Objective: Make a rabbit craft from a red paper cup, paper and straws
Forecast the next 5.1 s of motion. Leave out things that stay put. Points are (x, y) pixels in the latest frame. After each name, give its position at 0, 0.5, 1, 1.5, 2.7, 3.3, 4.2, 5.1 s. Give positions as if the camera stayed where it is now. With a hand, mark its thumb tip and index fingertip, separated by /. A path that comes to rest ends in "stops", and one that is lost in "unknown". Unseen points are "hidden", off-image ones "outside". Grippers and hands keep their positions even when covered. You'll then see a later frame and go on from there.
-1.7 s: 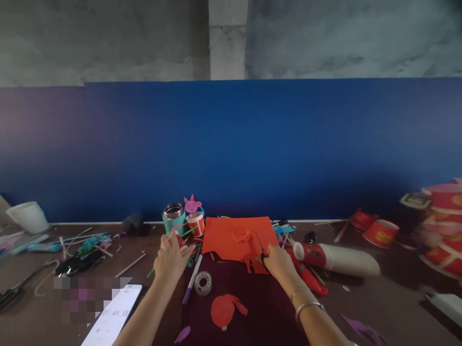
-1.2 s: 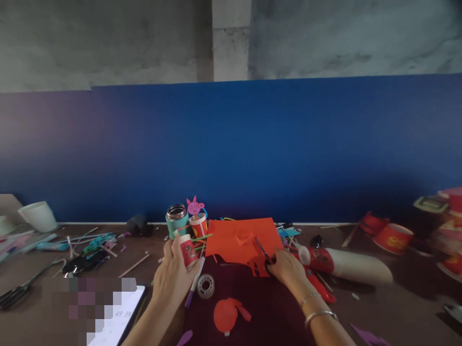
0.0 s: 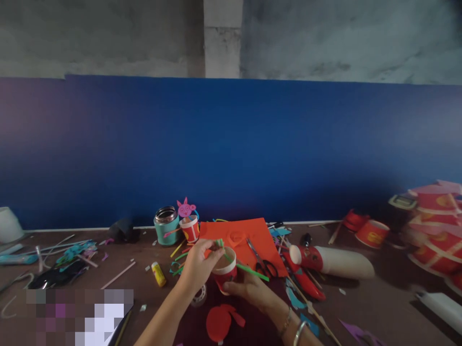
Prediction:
red paper cup with green straws: (225, 272) (218, 262) (215, 272) (212, 272) (226, 272) (224, 262) (227, 265) (227, 265)
black-handled scissors: (261, 261) (261, 261) (261, 261) (275, 250) (261, 266) (263, 275) stops
large red paper sheet: (240, 243) (240, 243) (240, 243) (248, 252) (241, 281) (234, 287) stops
thin white tape roll: hidden hidden hidden hidden hidden hidden (235, 237) (242, 265)
left hand: (222, 249)/(223, 251) (213, 243)/(215, 242) (215, 251)/(215, 255) (212, 246)/(211, 250) (222, 251)/(224, 254) (223, 254)/(211, 234) (220, 247)/(221, 228) (228, 255)/(236, 252)
right hand: (224, 288)/(218, 263) (242, 270)/(239, 255) (265, 272)/(269, 248) (276, 257)/(268, 245) (266, 260)/(261, 255) (270, 245)/(266, 250) (236, 252)/(234, 255) (245, 240)/(244, 254)

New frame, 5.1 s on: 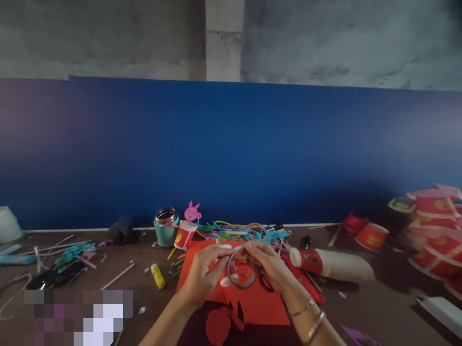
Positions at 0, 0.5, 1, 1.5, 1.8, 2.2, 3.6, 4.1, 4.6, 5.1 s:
red paper cup with green straws: (228, 266) (228, 266) (228, 266) (228, 266) (228, 266) (228, 266) (228, 266) (225, 270) (225, 282) (224, 288)
thin white tape roll: (242, 267) (243, 267) (231, 246) (234, 246) (237, 246) (238, 247) (282, 257) stops
left hand: (228, 257)/(236, 254) (228, 254)/(227, 258) (223, 247)/(224, 248) (224, 250)/(225, 252) (225, 252)/(228, 251) (227, 254)/(231, 255) (218, 243)/(223, 242) (216, 251)/(215, 252) unknown
right hand: (246, 242)/(244, 256) (243, 241)/(239, 250) (230, 258)/(228, 266) (234, 257)/(227, 257) (235, 256)/(230, 261) (235, 258)/(233, 265) (237, 254)/(234, 257) (226, 274)/(220, 260) (229, 276)/(227, 257) (231, 258)/(233, 258)

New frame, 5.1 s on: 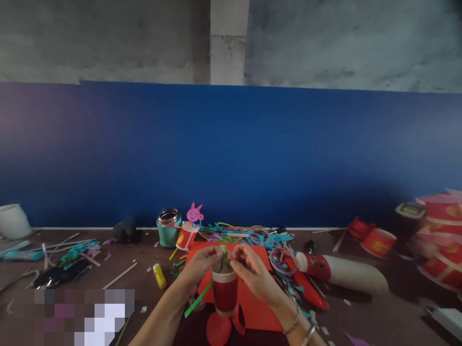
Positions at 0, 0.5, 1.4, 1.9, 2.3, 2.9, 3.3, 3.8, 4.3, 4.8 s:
red paper cup with green straws: (225, 290) (233, 290) (232, 298) (236, 312) (235, 314) (228, 285) (233, 281) (235, 282) (230, 290) (230, 297)
left hand: (226, 252)/(230, 255) (231, 261)/(236, 262) (234, 256)/(237, 264) (235, 264)/(232, 271) (234, 261)/(233, 269) (227, 259)/(231, 256) (230, 259)/(235, 262) (231, 263)/(239, 263) (231, 258)/(233, 258) (234, 268)/(237, 272)
right hand: (233, 260)/(235, 260) (235, 254)/(235, 260) (237, 255)/(236, 249) (240, 261)/(241, 264) (237, 265)/(241, 262) (238, 254)/(235, 260) (236, 258)/(234, 264) (238, 261)/(238, 271) (258, 248)/(256, 259) (238, 254)/(242, 266)

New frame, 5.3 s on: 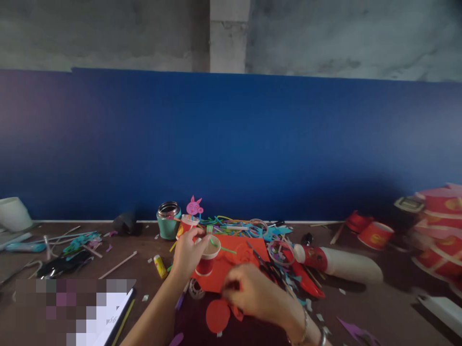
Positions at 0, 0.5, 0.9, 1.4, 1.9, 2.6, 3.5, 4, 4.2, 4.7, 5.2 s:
red paper cup with green straws: (207, 257) (212, 259) (220, 270) (231, 288) (231, 290) (232, 293) (227, 286) (221, 279) (224, 281) stops
red paper circle: (218, 315) (217, 326) (230, 263) (234, 250) (235, 252) (231, 248) (226, 245) (214, 241) (217, 241) stops
left hand: (209, 237)/(209, 237) (214, 238)/(214, 238) (225, 246)/(227, 246) (235, 262)/(239, 256) (240, 264)/(240, 259) (236, 254)/(235, 255) unknown
right hand: (228, 290)/(222, 295) (223, 320)/(209, 316) (233, 255)/(231, 255) (241, 245)/(234, 239) (241, 244)/(232, 240) (238, 245)/(237, 250) (235, 248)/(233, 242) (173, 339)/(176, 336) (164, 345)/(174, 339) (167, 338)/(176, 337) (166, 339)/(173, 337)

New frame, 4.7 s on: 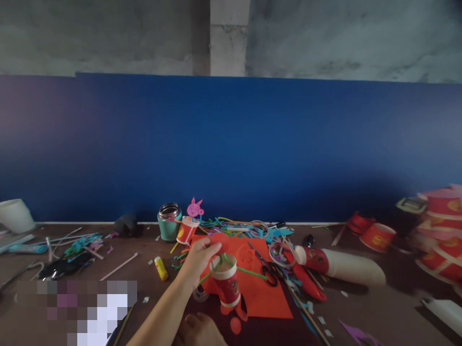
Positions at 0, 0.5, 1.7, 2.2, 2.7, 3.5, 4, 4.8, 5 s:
red paper cup with green straws: (227, 282) (227, 280) (214, 266) (218, 284) (227, 315) (230, 316) (235, 313) stops
red paper circle: (219, 243) (219, 243) (202, 228) (216, 238) (243, 268) (242, 265) (241, 262) stops
small red paper ear: (225, 310) (225, 310) (224, 307) (246, 252) (246, 242) (241, 246) (247, 247) stops
left hand: (225, 243)/(226, 246) (224, 243)/(226, 244) (206, 229)/(205, 228) (220, 238)/(219, 235) (239, 273)/(243, 255) (238, 266)/(245, 261) (238, 262)/(243, 260) (237, 255)/(239, 258) (237, 254)/(238, 257)
right hand: (168, 341)/(177, 339) (166, 342)/(174, 339) (229, 303)/(228, 301) (248, 255)/(244, 257) (252, 244)/(241, 239) (244, 246)/(239, 245) (247, 241)/(247, 249) stops

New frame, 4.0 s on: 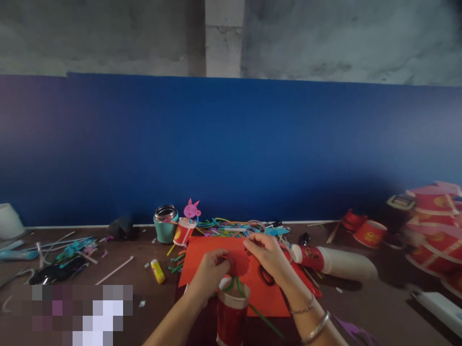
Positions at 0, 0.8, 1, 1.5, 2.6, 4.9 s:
left hand: (235, 262)/(239, 260) (234, 255)/(236, 258) (233, 254)/(235, 257) (234, 254)/(234, 257) (231, 261)/(232, 264) (220, 240)/(216, 242)
right hand: (243, 241)/(244, 249) (244, 240)/(245, 248) (244, 240)/(244, 247) (245, 241)/(245, 247) (269, 250)/(264, 256) (258, 248)/(260, 257)

